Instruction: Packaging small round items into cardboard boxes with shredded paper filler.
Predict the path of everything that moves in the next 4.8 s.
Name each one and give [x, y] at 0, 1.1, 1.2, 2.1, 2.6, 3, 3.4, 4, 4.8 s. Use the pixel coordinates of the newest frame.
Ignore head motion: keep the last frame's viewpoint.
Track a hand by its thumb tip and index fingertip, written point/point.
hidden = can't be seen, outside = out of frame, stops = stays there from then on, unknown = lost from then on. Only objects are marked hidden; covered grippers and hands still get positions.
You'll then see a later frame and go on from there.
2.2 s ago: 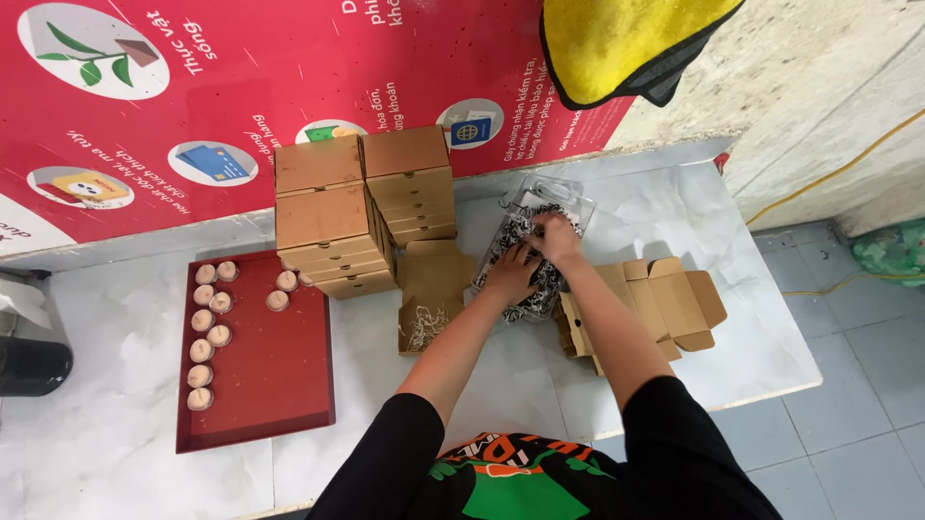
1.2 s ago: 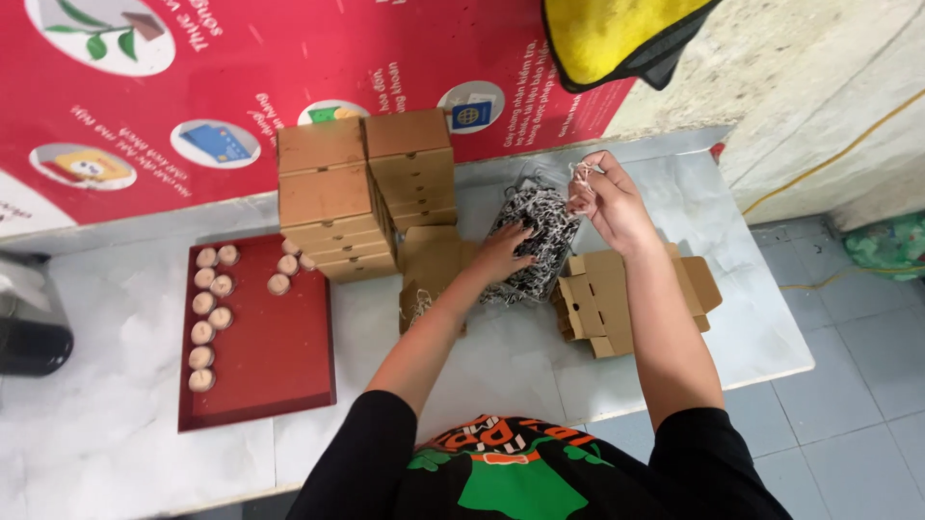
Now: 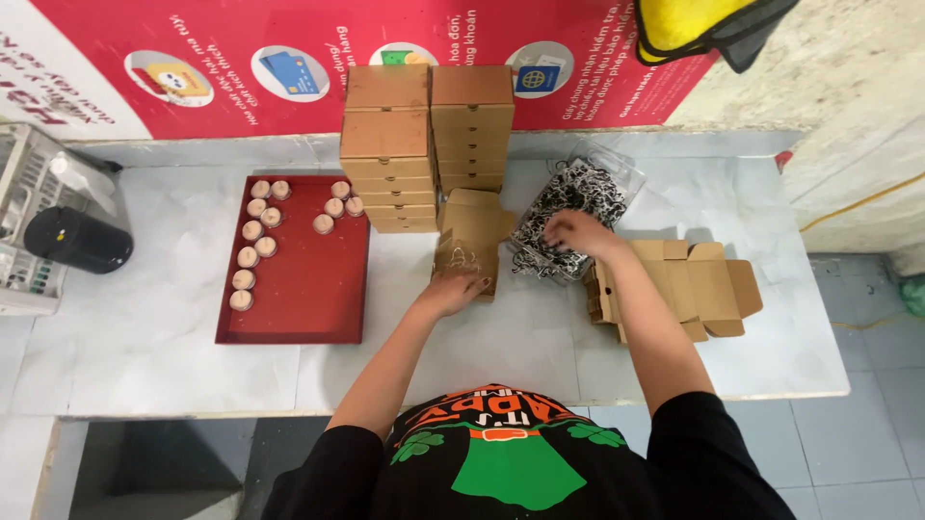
pile of black and white shredded paper: [568, 220] [593, 198] [593, 196] [607, 201] [603, 205] [590, 212] [589, 202] [594, 186] [600, 184]
tuft of white paper shreds: hidden hidden hidden [596, 180] [590, 159] [600, 160] [550, 139] [474, 258] [473, 280]
left hand: [485, 283]/[487, 275] [521, 248]/[513, 231] [536, 239]/[532, 213] [610, 178]/[605, 171] [601, 140]/[601, 136] [610, 144]/[614, 139] [557, 118]/[561, 109] [479, 241]/[486, 236] [472, 296]/[484, 270]
right hand: [557, 225]/[547, 223] [592, 203]/[597, 196] [591, 206]/[595, 198] [581, 212]/[592, 203] [585, 230]/[597, 214] [606, 177]/[604, 173] [618, 205]/[624, 184] [561, 236]/[558, 225] [558, 229]/[564, 203]

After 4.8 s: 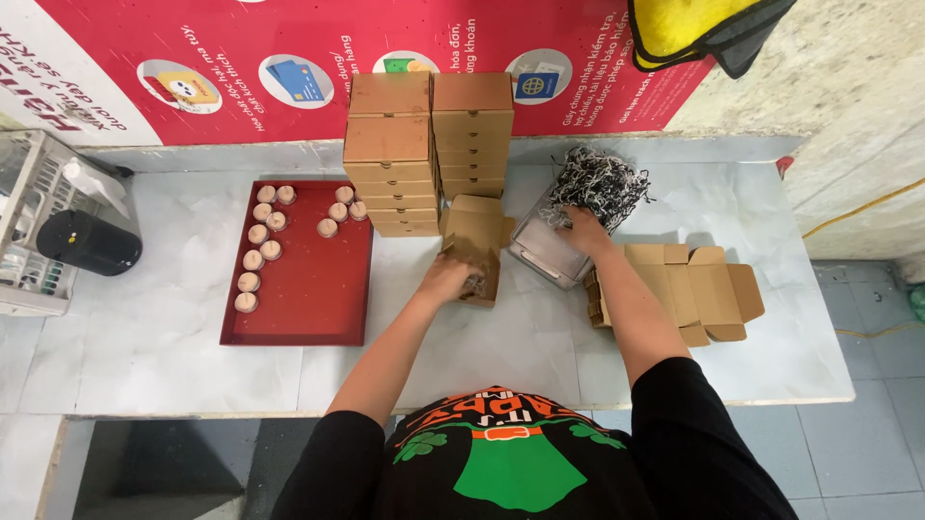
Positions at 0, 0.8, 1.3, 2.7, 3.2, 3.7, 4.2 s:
small clear plastic bag: hidden hidden hidden [402, 261] [356, 292] [282, 271] [278, 273]
left hand: [470, 297]/[482, 271] [478, 304]/[475, 295] [474, 296]/[477, 287] [407, 271]/[407, 268] [337, 301]/[334, 294] [271, 286]/[266, 282] [265, 293]/[263, 288]
right hand: [557, 232]/[563, 206] [547, 245]/[555, 214] [574, 208]/[568, 203] [420, 279]/[426, 264] [362, 311]/[357, 288] [333, 234]/[311, 213] [307, 256]/[309, 234]

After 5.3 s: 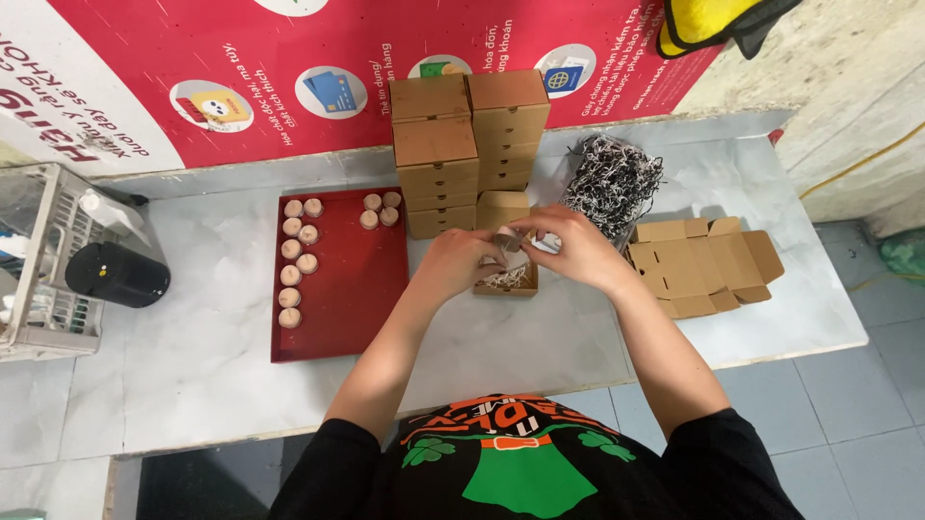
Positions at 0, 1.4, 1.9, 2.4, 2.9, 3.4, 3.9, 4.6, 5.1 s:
small brown cardboard box: [506, 257] [506, 257] [510, 263] [538, 263] [551, 246] [528, 245] [525, 250] [513, 228] [500, 209]
small clear plastic bag: [507, 253] [512, 262] [510, 275] [540, 267] [536, 256] [536, 256] hidden hidden hidden
round pink tealight candle: [509, 240] [510, 268] [507, 278] [533, 273] [533, 260] [533, 260] hidden hidden hidden
left hand: [500, 275]/[501, 267] [494, 262]/[486, 249] [486, 281]/[475, 266] [508, 265]/[496, 238] [536, 307]/[506, 227] [515, 284]/[483, 218] [509, 281]/[481, 216] [446, 260]/[413, 240] [435, 252]/[407, 221]
right hand: [528, 250]/[508, 226] [542, 271]/[544, 269] [533, 279]/[540, 267] [577, 262]/[578, 242] [602, 238]/[606, 224] [581, 245]/[570, 223] [538, 277]/[553, 231] [516, 256]/[522, 227] [502, 236]/[513, 200]

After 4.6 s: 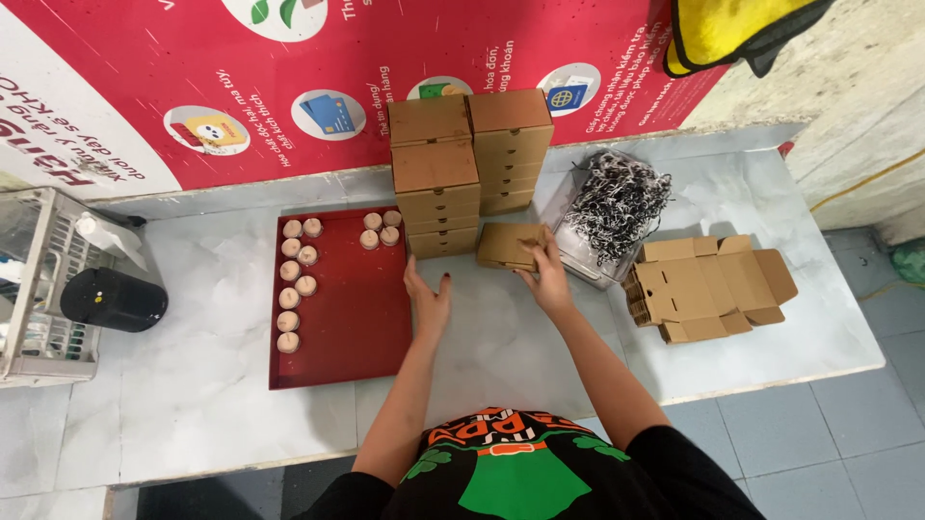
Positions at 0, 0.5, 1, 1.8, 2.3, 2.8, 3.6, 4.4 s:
small brown cardboard box: [512, 246] [499, 225] stops
foldable brown cardboard box: [711, 287] [711, 287] [718, 281] [747, 263] [591, 246] [564, 263] [580, 265] [585, 254]
left hand: [445, 276]/[411, 256] [434, 269]/[405, 237] [495, 302]/[491, 291] [642, 322]/[643, 293] [528, 259]/[553, 250] [548, 279]/[513, 235] [573, 293]/[537, 229] [562, 297]/[548, 243]
right hand: [516, 271]/[521, 243] [502, 249]/[513, 213] [616, 268]/[639, 258] [709, 270]/[707, 276] [600, 308]/[603, 305] [579, 357]/[575, 336] [593, 300]/[611, 229] [676, 267]/[621, 227]

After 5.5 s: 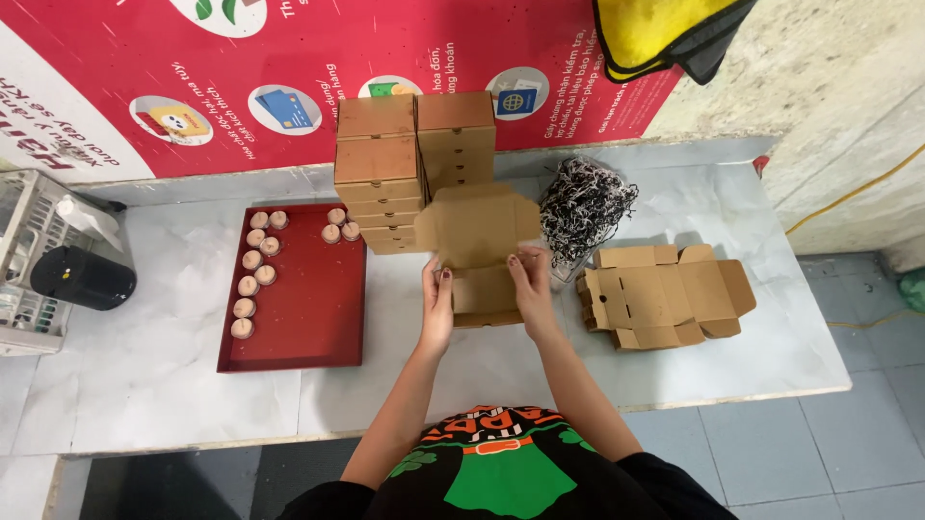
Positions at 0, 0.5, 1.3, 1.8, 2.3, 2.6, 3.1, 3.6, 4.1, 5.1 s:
foldable brown cardboard box: [481, 267] [462, 269] [468, 276] stops
pile of black and white shredded paper: [585, 208] [585, 208] [571, 207] [571, 211] [572, 209] [566, 206] [574, 194] [582, 190] [581, 195] [538, 230]
tuft of black and white paper shreds: hidden hidden hidden hidden hidden hidden hidden [604, 194] [642, 143] [471, 263]
left hand: [445, 272]/[446, 256] [435, 267]/[436, 273] [506, 270]/[512, 254] [563, 282]/[570, 277] [579, 248]/[578, 217] [588, 265]/[586, 240] [586, 263]/[579, 243] [587, 249]/[576, 232] [580, 253]/[568, 243] [461, 267]/[460, 235]
right hand: [515, 262]/[517, 249] [518, 254]/[516, 241] [547, 263]/[545, 255] [572, 219]/[574, 196] [593, 216]/[590, 195] [571, 221]/[562, 212] [581, 198]/[582, 188] [591, 204]/[591, 195] [644, 140]/[646, 137] [463, 256]/[465, 254]

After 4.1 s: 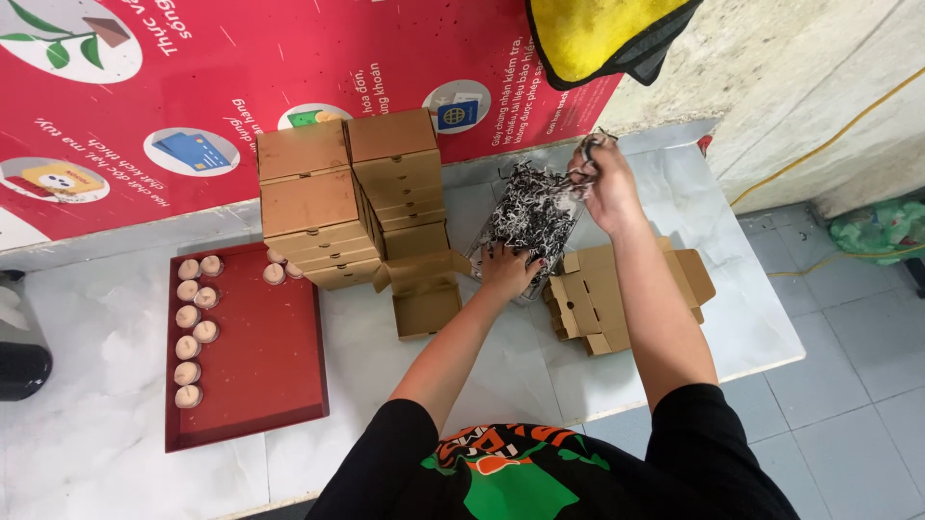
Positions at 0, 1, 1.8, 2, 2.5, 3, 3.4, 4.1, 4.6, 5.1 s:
pile of black and white shredded paper: [532, 214] [478, 321] stops
tuft of black and white paper shreds: [587, 159] [424, 305] [425, 323] [425, 325] [430, 323] [431, 323] [426, 329] stops
small clear plastic bag: hidden hidden hidden hidden hidden hidden hidden [508, 254] [518, 227] [425, 321]
left hand: [540, 262]/[527, 251] [418, 298]/[412, 266] [417, 299]/[411, 279] [423, 307]/[420, 300] [400, 319]/[399, 301] [412, 322]/[415, 310] [452, 345]/[444, 325] [457, 346]/[446, 327] [447, 335]/[433, 306] [402, 333]/[390, 319]
right hand: [589, 149]/[591, 146] [417, 293]/[419, 289] [440, 315]/[430, 300] [443, 321]/[436, 304] [449, 308]/[440, 291] [460, 310]/[451, 300] [483, 277]/[472, 271] [507, 259]/[514, 246] [527, 235]/[523, 229] [441, 318]/[437, 312]

